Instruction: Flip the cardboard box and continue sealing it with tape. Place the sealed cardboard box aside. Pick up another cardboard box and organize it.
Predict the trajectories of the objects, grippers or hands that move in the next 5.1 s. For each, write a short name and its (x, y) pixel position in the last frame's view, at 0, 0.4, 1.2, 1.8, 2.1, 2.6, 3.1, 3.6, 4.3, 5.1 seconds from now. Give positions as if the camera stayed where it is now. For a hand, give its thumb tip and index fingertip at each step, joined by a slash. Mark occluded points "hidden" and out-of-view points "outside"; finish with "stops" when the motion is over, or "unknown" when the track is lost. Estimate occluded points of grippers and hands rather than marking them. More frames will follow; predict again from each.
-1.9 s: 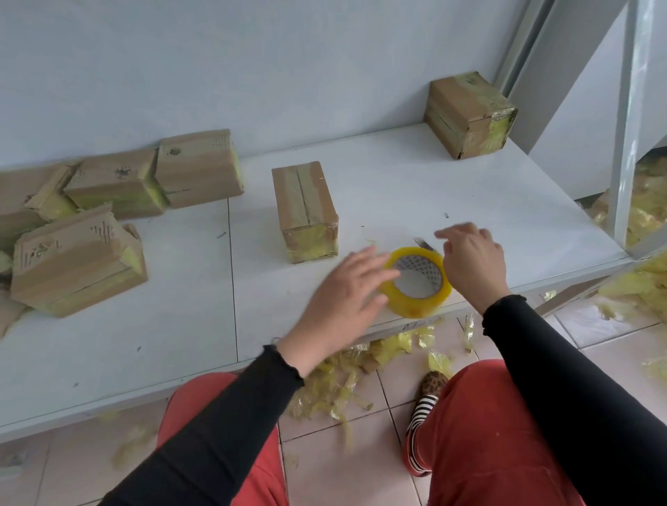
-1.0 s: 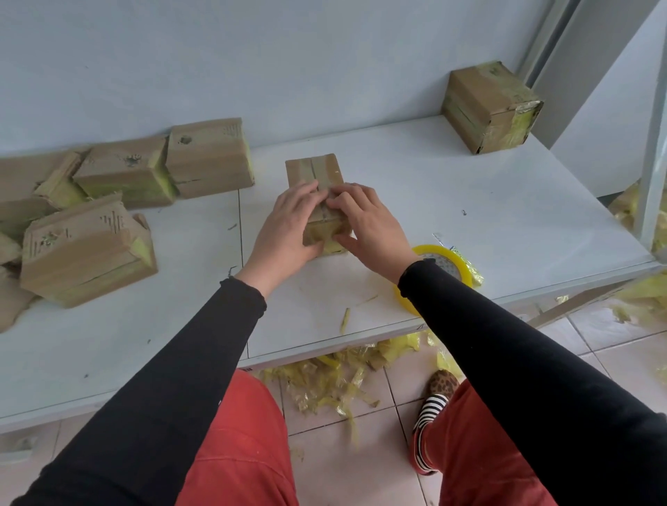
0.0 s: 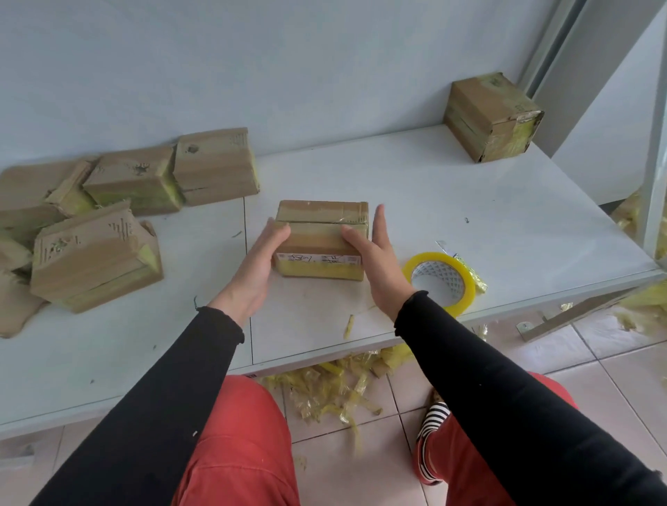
small taped cardboard box: (321, 239) (320, 240) (327, 237) (429, 128) (437, 119) stops
cardboard box with loose flaps: (96, 258) (96, 258) (96, 258) (96, 258) (96, 258) (96, 258) (96, 258) (115, 252) (321, 251) (304, 248)
left hand: (295, 226)/(296, 218) (289, 232)/(301, 232) (322, 248)/(302, 236) (418, 143)/(406, 137) (428, 127)/(420, 128) (360, 166)/(359, 149) (174, 233)/(171, 207) (66, 270)/(43, 267) (283, 234)/(266, 208) (270, 258)/(265, 233)
right hand: (339, 228)/(377, 202) (341, 231)/(363, 205) (361, 236)/(362, 235) (455, 136)/(453, 138) (459, 127)/(462, 124) (417, 156)/(416, 141) (259, 204)/(254, 188) (129, 272)/(131, 236) (351, 299)/(358, 278) (368, 246)/(358, 238)

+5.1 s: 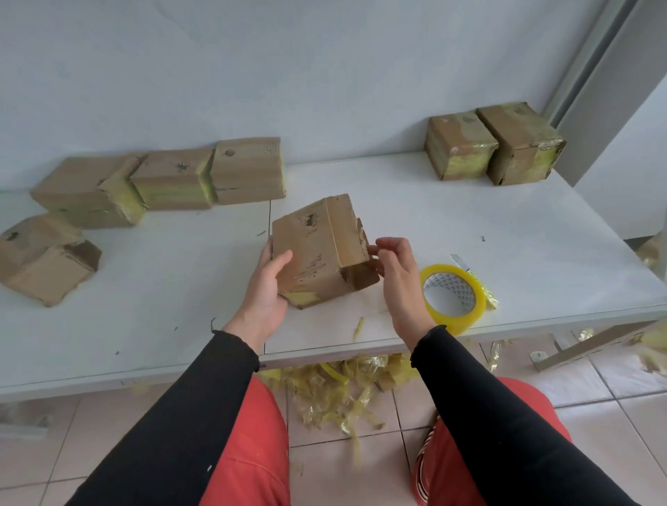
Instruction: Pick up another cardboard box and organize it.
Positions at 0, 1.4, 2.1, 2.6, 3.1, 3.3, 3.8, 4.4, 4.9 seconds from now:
cardboard box with loose flaps: (322, 251) (308, 246) (309, 244) (314, 242) (326, 260) (330, 268) (330, 282) (332, 284) (327, 282)
left hand: (291, 255)/(288, 232) (271, 249)/(278, 234) (268, 247)/(284, 243) (287, 242)/(282, 229) (313, 254)/(298, 228) (318, 258)/(310, 232) (336, 250)/(308, 238) (330, 231)/(307, 246) (327, 251)/(295, 242)
right hand: (384, 251)/(375, 244) (322, 262)/(330, 274) (327, 264)/(356, 221) (347, 234)/(365, 210) (346, 247)/(351, 239) (350, 252)/(350, 231) (346, 252)/(351, 233) (347, 240)/(345, 244) (338, 255)/(342, 236)

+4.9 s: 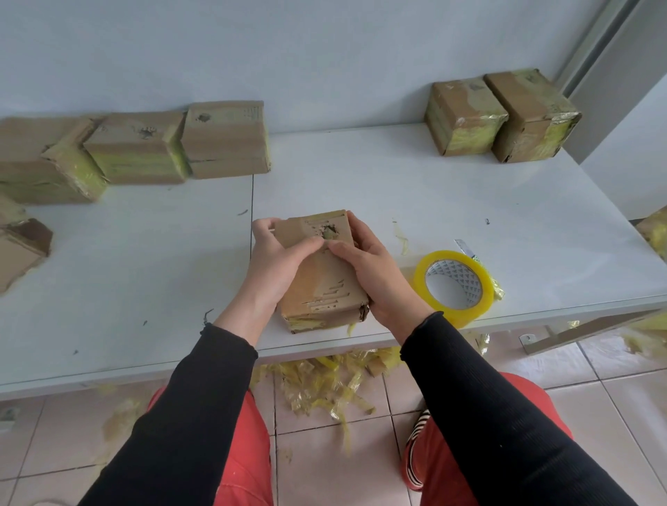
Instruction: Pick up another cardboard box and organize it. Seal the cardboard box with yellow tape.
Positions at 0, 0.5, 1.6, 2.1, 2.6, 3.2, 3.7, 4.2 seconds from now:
cardboard box with loose flaps: (320, 271) (331, 257) (358, 268) stops
yellow tape roll: (452, 288) (452, 288) (440, 280) (454, 313) (367, 246) (375, 268) (397, 334) (389, 353)
tape-wrapped cutter blade: (482, 268) (482, 268) (486, 259) (460, 260) (413, 260) (429, 298) (442, 327) (426, 316)
left hand: (319, 235)/(282, 223) (330, 226)/(298, 207) (506, 301)/(449, 237) (514, 279)/(493, 255) (376, 177)/(379, 174) (378, 195)/(369, 200) (373, 170)/(366, 180) (352, 156)/(344, 163)
right hand: (332, 240)/(336, 217) (341, 224)/(351, 216) (480, 266)/(488, 283) (507, 219)/(500, 227) (422, 261)/(418, 278) (370, 360)/(385, 308) (418, 323)/(415, 361) (406, 310)/(384, 330)

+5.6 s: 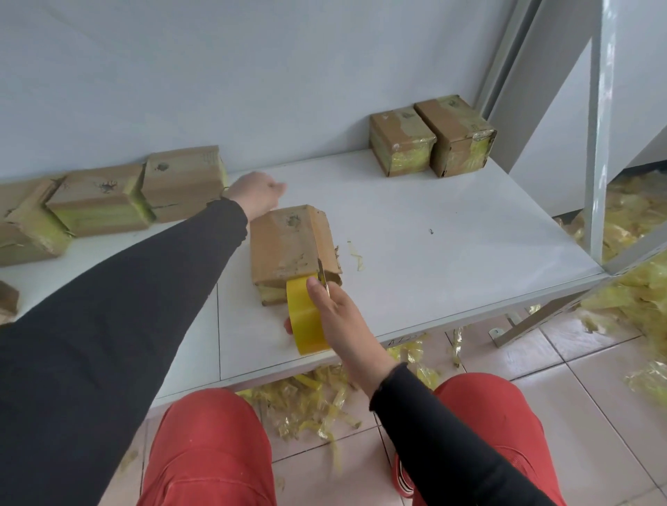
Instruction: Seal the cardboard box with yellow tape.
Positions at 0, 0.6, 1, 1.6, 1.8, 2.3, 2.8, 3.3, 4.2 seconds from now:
cardboard box with loose flaps: (293, 251) (292, 233) (293, 235) (288, 236) (288, 236) (288, 236) (282, 238) (279, 235) (286, 234)
yellow tape roll: (310, 314) (299, 297) (310, 329) (305, 328) (305, 328) (306, 327) (305, 328) (297, 335) (290, 345)
tape-wrapped cutter blade: (323, 281) (320, 285) (327, 299) (344, 265) (317, 264) (308, 257) (300, 250) (293, 244) (317, 370)
left hand: (282, 184)/(275, 205) (332, 222)/(292, 188) (335, 225)/(294, 188) (294, 290)/(296, 302) (297, 293)/(301, 297) (297, 292)/(297, 291) (299, 291)/(297, 291) (288, 302)/(287, 297) (284, 294)/(282, 300)
right hand: (310, 273)/(309, 302) (302, 289)/(294, 295) (311, 293)/(305, 319) (333, 271)/(341, 282) (320, 262)/(332, 269) (316, 268)/(328, 268) (310, 245)/(310, 231) (297, 258)/(305, 240) (295, 388)/(303, 378)

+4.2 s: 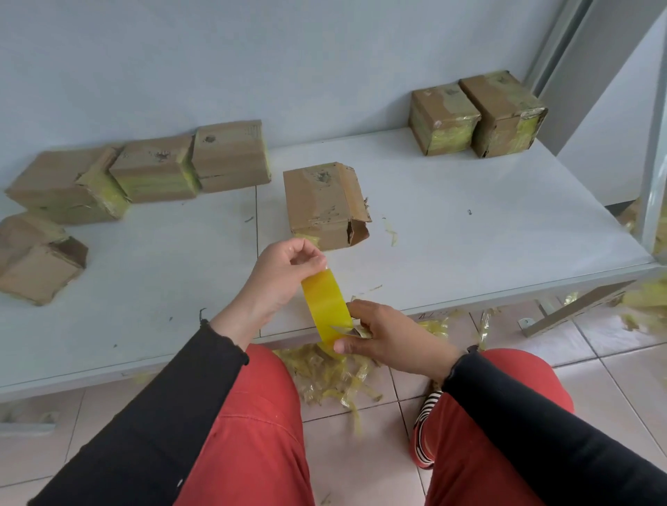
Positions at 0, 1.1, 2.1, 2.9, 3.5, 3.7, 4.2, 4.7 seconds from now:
cardboard box with loose flaps: (325, 207) (325, 207) (321, 212) (332, 197) (341, 218) (334, 219) (342, 218) (344, 216)
yellow tape roll: (327, 308) (353, 264) (344, 260) (361, 218) (338, 166) (351, 191) (365, 271) (373, 293)
tape-wrapped cutter blade: (352, 332) (371, 244) (352, 234) (399, 228) (379, 178) (396, 206) (396, 265) (400, 275)
left hand: (323, 261)/(321, 265) (324, 136)/(318, 139) (300, 177)/(301, 171) (311, 184)/(315, 183) (330, 229)/(335, 182) (328, 225)/(332, 177) (328, 235)/(338, 170) (332, 204)/(333, 165)
right hand: (331, 346)/(338, 338) (355, 239)/(348, 252) (337, 226)/(337, 244) (379, 207)/(368, 228) (359, 149)/(338, 178) (374, 188)/(361, 210) (375, 253)/(376, 280) (380, 266)/(379, 291)

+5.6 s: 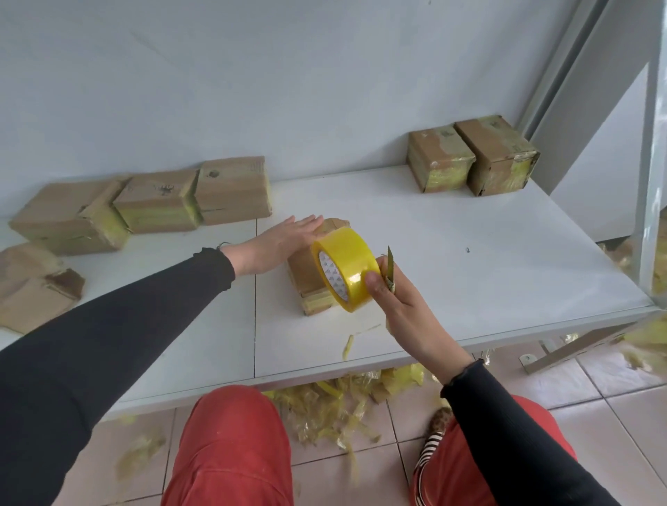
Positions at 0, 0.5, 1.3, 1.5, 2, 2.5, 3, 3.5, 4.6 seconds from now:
cardboard box with loose flaps: (318, 266) (334, 265) (333, 233) stops
yellow tape roll: (345, 268) (363, 342) (326, 317) (325, 317) (326, 319) (325, 317) (320, 319) (342, 336) (438, 296)
tape-wrapped cutter blade: (390, 273) (393, 323) (348, 317) (379, 297) hidden hidden hidden (383, 248) (445, 261)
left hand: (294, 236)/(325, 219) (323, 244)/(338, 227) (347, 201)/(329, 169) (319, 271)/(311, 281) (326, 285)/(330, 288) (330, 280)/(334, 284) (324, 282)/(331, 283) (352, 313)/(356, 295) (398, 302)/(408, 281)
right hand: (367, 267)/(359, 279) (373, 317)/(377, 341) (333, 300)/(331, 300) (360, 290)/(354, 299) (351, 262)/(363, 267) (355, 266)/(364, 265) (354, 250)/(342, 240) (391, 253)/(384, 261) (471, 267)/(459, 247)

